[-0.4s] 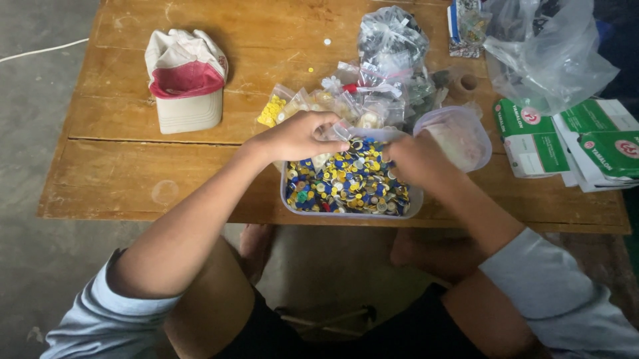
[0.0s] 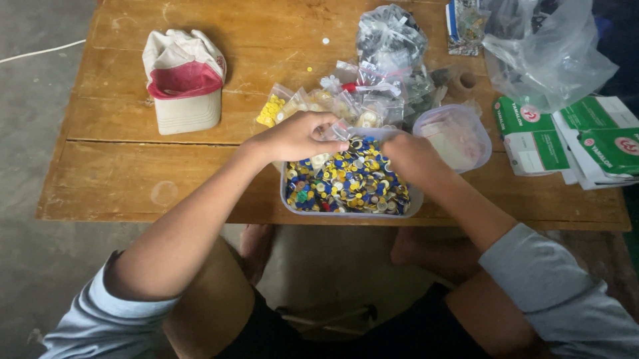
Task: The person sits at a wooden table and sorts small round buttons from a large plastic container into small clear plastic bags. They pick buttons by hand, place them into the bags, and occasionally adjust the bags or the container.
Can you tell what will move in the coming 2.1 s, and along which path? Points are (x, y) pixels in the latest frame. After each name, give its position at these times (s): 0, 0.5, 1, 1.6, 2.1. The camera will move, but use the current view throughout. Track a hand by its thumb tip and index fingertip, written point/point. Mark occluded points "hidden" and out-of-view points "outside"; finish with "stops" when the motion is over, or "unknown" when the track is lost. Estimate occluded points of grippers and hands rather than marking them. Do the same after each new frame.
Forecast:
small clear plastic bag of pale buttons: (330, 140) (330, 141) (335, 146) (333, 142) (320, 115)
left hand: (348, 146)/(344, 132) (347, 146)/(343, 132) (359, 157)/(353, 138) (349, 147)/(352, 130) (345, 110)/(329, 100)
right hand: (392, 169)/(394, 162) (391, 167)/(395, 161) (354, 142)/(357, 136) (357, 128)/(345, 120) (306, 185)/(287, 183)

